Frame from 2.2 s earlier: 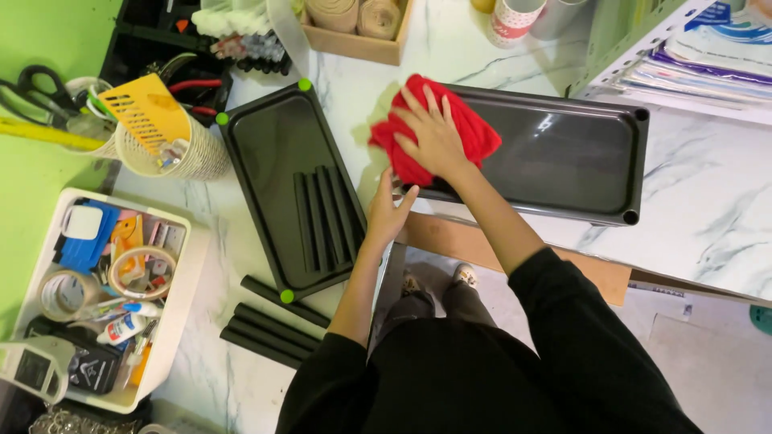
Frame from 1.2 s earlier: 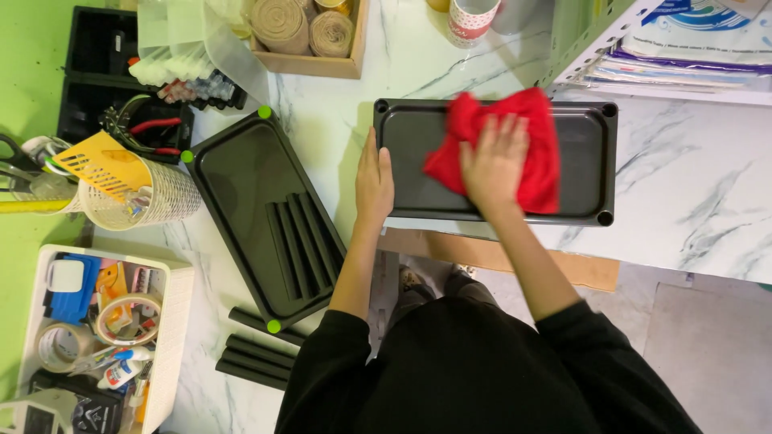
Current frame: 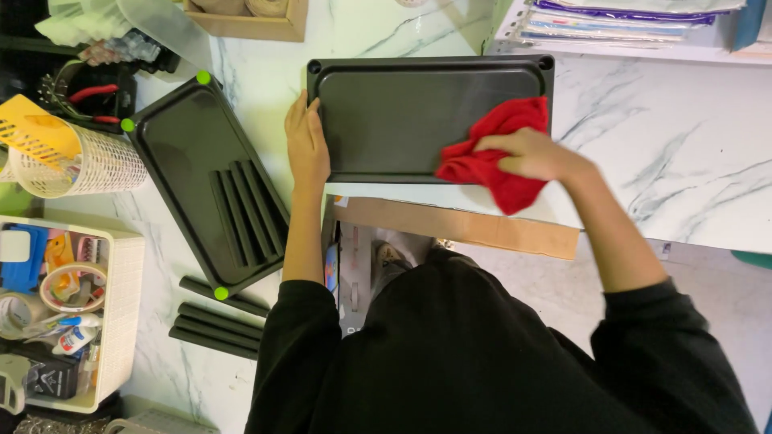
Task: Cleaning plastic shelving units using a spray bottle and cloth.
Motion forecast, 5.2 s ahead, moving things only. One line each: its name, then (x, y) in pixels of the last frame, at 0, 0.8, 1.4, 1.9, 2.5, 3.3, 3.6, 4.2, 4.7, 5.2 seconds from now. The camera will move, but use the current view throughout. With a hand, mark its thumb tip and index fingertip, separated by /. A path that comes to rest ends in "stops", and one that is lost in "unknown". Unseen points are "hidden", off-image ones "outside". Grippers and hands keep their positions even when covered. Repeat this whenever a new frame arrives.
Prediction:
red cloth: (501, 154) (572, 89) (593, 153) (620, 78) (626, 138) (679, 137) stops
black plastic shelf tray: (429, 121) (450, 120) (459, 116) (465, 123) (464, 124) (445, 117) (435, 108) (459, 105) (568, 133) (631, 157)
left hand: (312, 114)/(318, 102) (520, 190)/(497, 113) (523, 185)/(499, 103) (531, 193)/(507, 113) (500, 168)/(497, 153) (403, 165)/(404, 177) (398, 163)/(394, 157) (436, 179)/(434, 171) (531, 196)/(532, 199) (583, 178)/(578, 195)
right hand: (505, 166)/(480, 152) (506, 121)/(519, 80) (530, 178)/(550, 144) (545, 113)/(547, 69) (582, 123)/(611, 94) (554, 125)/(570, 114) (555, 125)/(567, 115) (611, 126)/(607, 118) (731, 202)/(747, 176) outside

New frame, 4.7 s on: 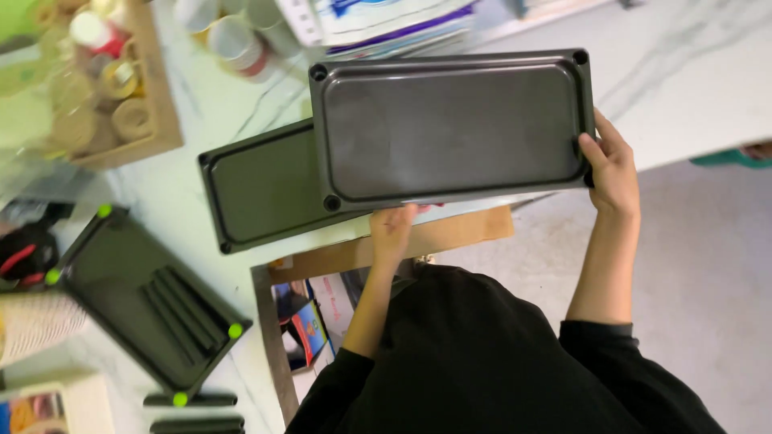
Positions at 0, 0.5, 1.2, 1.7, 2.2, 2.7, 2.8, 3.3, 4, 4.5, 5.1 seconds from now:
red cloth: (449, 133) (449, 133) (449, 133) (449, 133) (412, 137) (227, 210) (215, 210) (176, 229) (223, 213) (228, 178) (328, 150)
black plastic shelf tray: (452, 128) (526, 119) (535, 111) (571, 93) stops
black plastic shelf tray: (275, 183) (275, 183) (275, 183) (275, 183) (275, 183) (320, 177) (311, 185) (293, 186) (269, 189) (249, 186) (263, 176)
left hand: (414, 208)/(419, 208) (455, 171)/(462, 186) (502, 179)/(516, 180) (423, 168)/(441, 163) (271, 201)/(278, 190) (235, 224)/(232, 212) (222, 230)/(226, 219) (193, 253)/(208, 226) (209, 217)/(198, 219) (231, 208)/(191, 203) (270, 206)/(232, 184)
right hand: (580, 141)/(584, 113) (708, 152)/(674, 125) (567, 148)/(571, 136) (479, 168)/(478, 155) (426, 136)/(418, 111) (251, 244)/(224, 226) (232, 240)/(202, 224) (208, 252)/(188, 236) (239, 247)/(227, 239) (222, 192)/(207, 170) (314, 147)/(330, 126)

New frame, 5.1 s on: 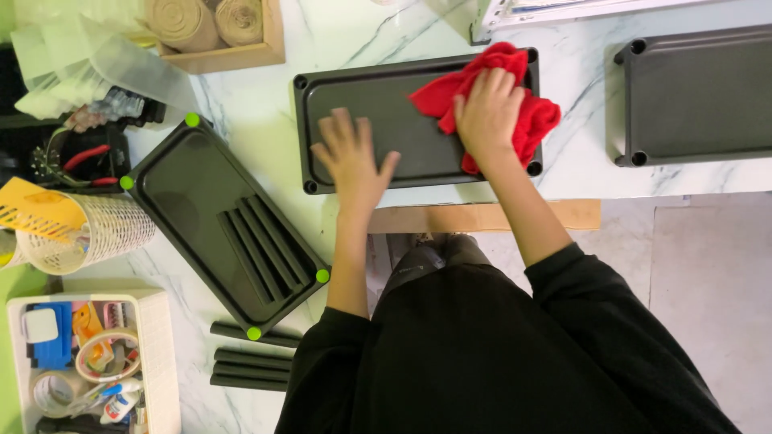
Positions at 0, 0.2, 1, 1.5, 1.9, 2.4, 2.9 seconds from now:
red cloth: (492, 106) (479, 116) (493, 166) (470, 186) (532, 120) (577, 119) (599, 116)
black plastic shelf tray: (417, 121) (419, 119) (428, 116) (433, 120) (434, 124) (440, 126) (449, 126)
left hand: (396, 154)/(359, 118) (457, 187)/(420, 117) (458, 182)/(423, 114) (444, 189)/(425, 121) (437, 190)/(458, 145) (444, 194)/(464, 147) (569, 169)/(580, 139)
right hand: (457, 97)/(487, 76) (433, 141)/(441, 94) (451, 172)/(474, 159) (461, 168)/(452, 158) (516, 100)/(547, 52) (606, 81)/(611, 71) (606, 130)/(624, 93)

